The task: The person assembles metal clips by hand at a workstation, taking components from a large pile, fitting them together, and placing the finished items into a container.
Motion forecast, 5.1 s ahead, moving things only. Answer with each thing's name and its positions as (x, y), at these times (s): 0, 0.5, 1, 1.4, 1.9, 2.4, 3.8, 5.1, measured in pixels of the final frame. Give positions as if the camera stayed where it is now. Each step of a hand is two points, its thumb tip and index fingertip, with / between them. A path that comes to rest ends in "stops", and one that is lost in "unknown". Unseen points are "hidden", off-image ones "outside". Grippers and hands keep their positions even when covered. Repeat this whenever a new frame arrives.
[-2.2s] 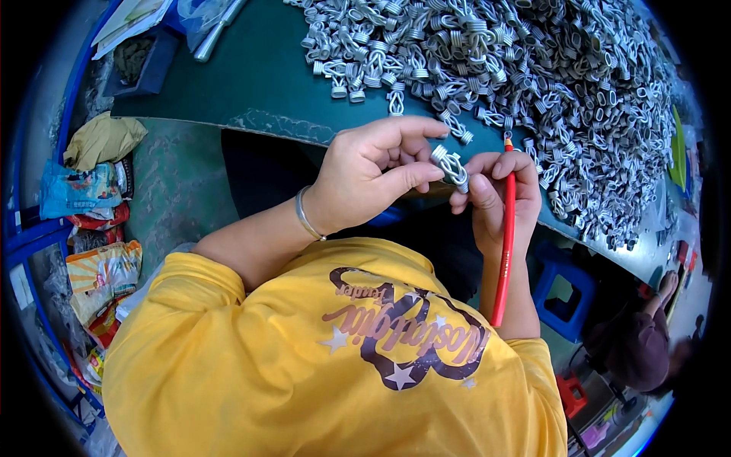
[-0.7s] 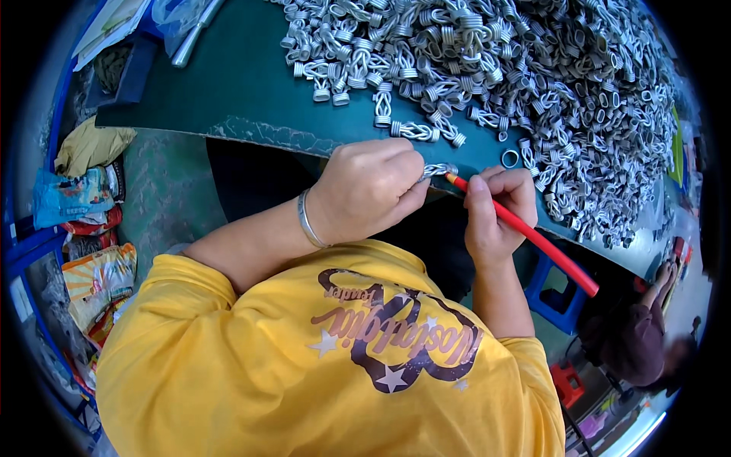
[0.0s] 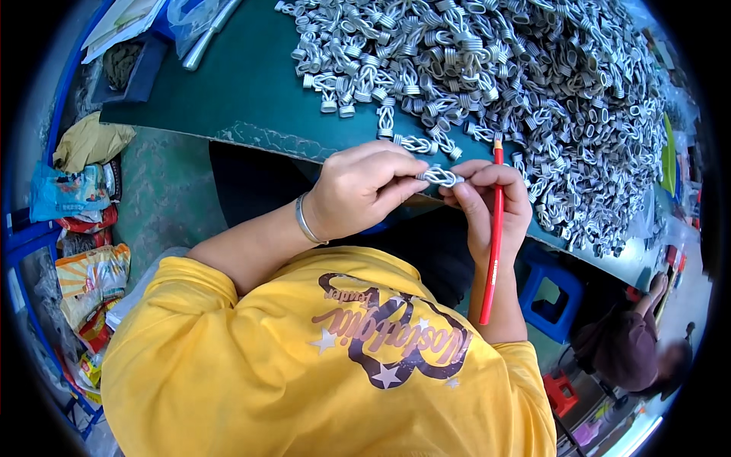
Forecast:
red pencil: (496, 232) (487, 229) (486, 230) (469, 229) (482, 222) (477, 223) (492, 204) (471, 220)
knot-shaped silver metal clip: (440, 177) (435, 175) (433, 173) (425, 181) outside hidden hidden hidden
left hand: (417, 180)/(418, 163) (414, 182)/(415, 157) (407, 181)/(410, 146) (416, 188)/(416, 167) outside outside unknown
right hand: (457, 185)/(472, 176) (440, 191)/(479, 175) (440, 188)/(476, 179) (435, 187)/(463, 187) (471, 165)/(485, 178) (468, 165)/(482, 180) (471, 162)/(484, 176) (464, 164)/(478, 179)

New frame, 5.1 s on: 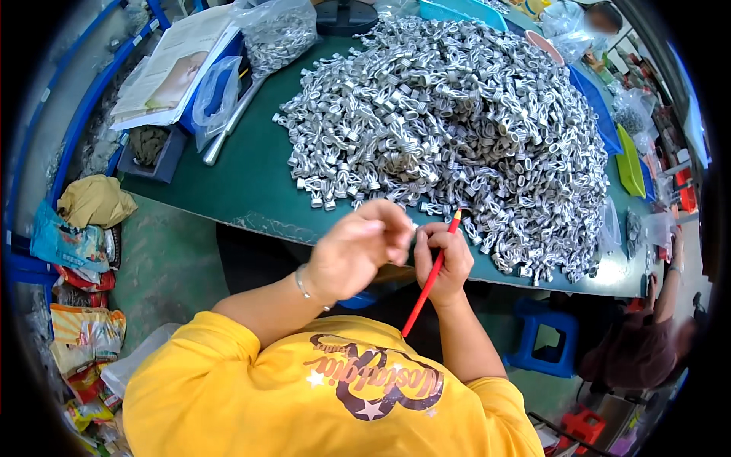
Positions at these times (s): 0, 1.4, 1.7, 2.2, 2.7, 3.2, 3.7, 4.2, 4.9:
red pencil: (433, 275) (418, 268) (419, 267) (437, 206) (471, 233) (449, 211) (470, 242) (417, 189) (432, 253)
small silver metal clip: hidden hidden hidden hidden hidden hidden (436, 192) (392, 143) hidden
left hand: (365, 217)/(400, 221) (370, 236)/(377, 225) (372, 235)/(377, 224) (374, 236)/(377, 223) (377, 239)/(378, 226) (379, 239)/(380, 226) (375, 239)/(378, 226) (377, 240)/(380, 227) (360, 237)/(363, 216)
right hand: (421, 233)/(432, 242) (411, 245)/(413, 235) (414, 239)/(417, 233) (412, 167)/(425, 160) (444, 186)/(463, 189) (433, 171)/(438, 167) (445, 198)/(458, 202) (408, 159)/(407, 151) (435, 219)/(438, 218)

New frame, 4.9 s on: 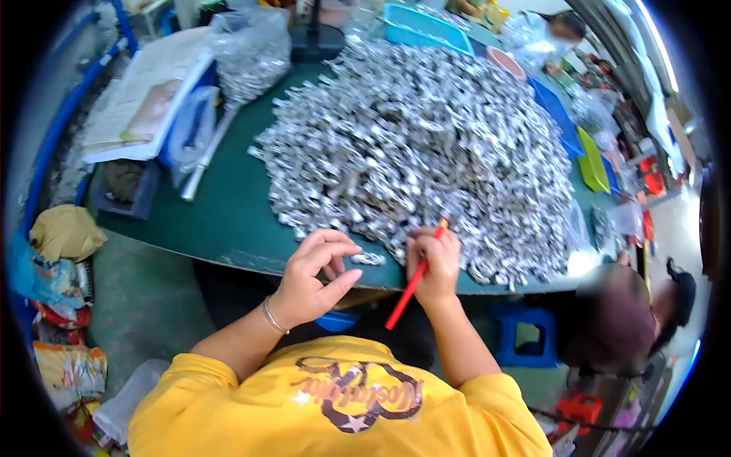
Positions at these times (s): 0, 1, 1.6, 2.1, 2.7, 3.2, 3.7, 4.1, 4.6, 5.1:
red pencil: (417, 275) (418, 288) (413, 288) (433, 232) (421, 230) (423, 222) (432, 224) (430, 230) (432, 234) (420, 234)
few silver metal clips: hidden hidden hidden (294, 93) (359, 98) (370, 91) (381, 84) hidden hidden hidden
left hand: (351, 267)/(354, 246) (293, 96)/(292, 99) (301, 89)/(303, 94) (307, 100)/(294, 85) (358, 114)/(371, 76) (398, 172)/(413, 160) (394, 97)/(394, 80) (331, 60)/(332, 49) (365, 52)/(359, 55) (350, 66)/(347, 61)
right hand: (417, 244)/(420, 243) (411, 259)/(420, 259) (407, 263)/(417, 260) (415, 203)/(429, 201) (404, 201)/(416, 195) (410, 190)/(422, 183) (417, 191)/(428, 186) (412, 198)/(423, 194) (410, 207)/(420, 203) (400, 207)/(406, 202)

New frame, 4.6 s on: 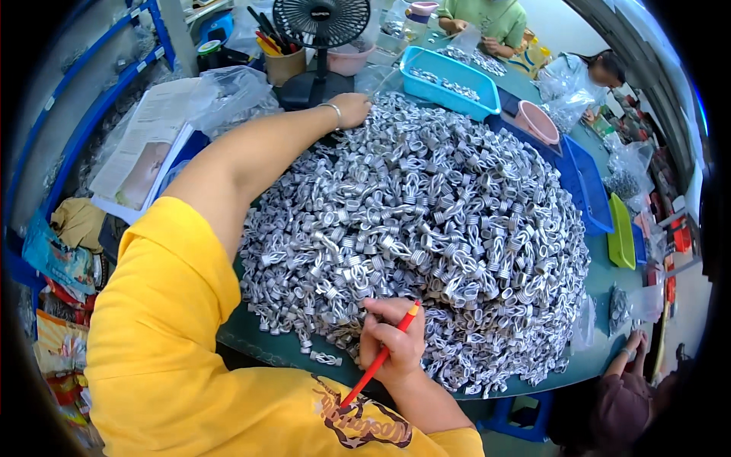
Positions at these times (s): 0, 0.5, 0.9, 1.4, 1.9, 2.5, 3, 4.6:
red pencil: (382, 355) (368, 352) (361, 355) (355, 351) (347, 353) (338, 335) (340, 334) (354, 335)
handful of silver metal clips: hidden hidden hidden hidden hidden (345, 127) (343, 130) (371, 189)
left hand: (371, 106)/(367, 107) (353, 122)/(353, 115) (340, 110)/(345, 107) (338, 110)/(346, 112) (329, 109)/(334, 109) (350, 131)/(349, 127) (347, 138)/(351, 121) (358, 214)/(359, 183)
right hand: (368, 319)/(371, 324) (356, 318)/(357, 321) (341, 328)/(349, 327) (338, 329)/(351, 324) (332, 328)/(342, 326) (330, 310)/(328, 303) (332, 311)/(331, 304) (341, 310)/(338, 305)

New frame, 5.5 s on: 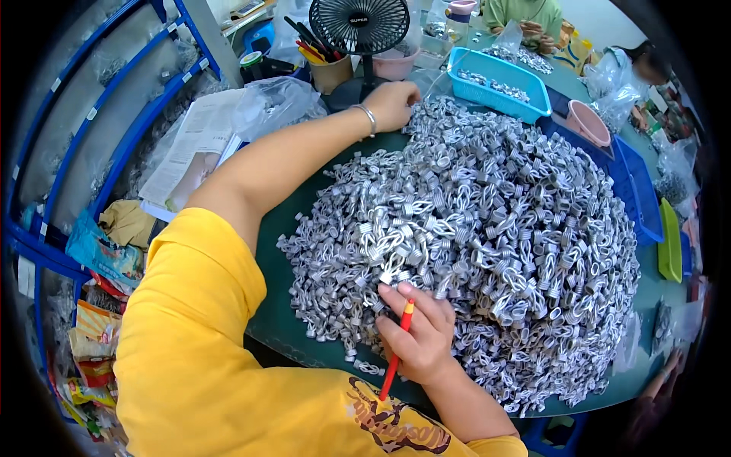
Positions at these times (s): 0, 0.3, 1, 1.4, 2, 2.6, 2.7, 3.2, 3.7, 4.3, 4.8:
left hand: (411, 107)/(415, 99) (433, 128)/(431, 120) (421, 116)/(429, 117) (438, 118)/(427, 115) (431, 125)/(418, 120) (429, 138)/(418, 133) (427, 139)/(416, 135) (426, 142)/(418, 141) (424, 132)/(428, 129) (426, 137)/(426, 125) (420, 133)/(417, 116)

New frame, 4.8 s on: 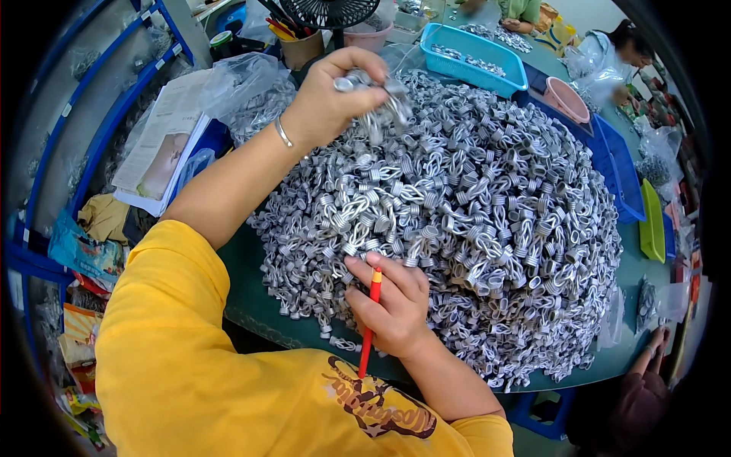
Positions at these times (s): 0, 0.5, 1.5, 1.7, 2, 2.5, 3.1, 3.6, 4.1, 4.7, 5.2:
left hand: (383, 102)/(379, 85) (407, 54)/(416, 56) (372, 91)/(370, 93) (373, 93)/(367, 91) (410, 68)/(412, 69) (437, 90)/(423, 79) (431, 92)/(427, 90) (423, 93)/(417, 86) (401, 94)/(411, 94) (404, 88)/(426, 93) (422, 82)/(427, 75)

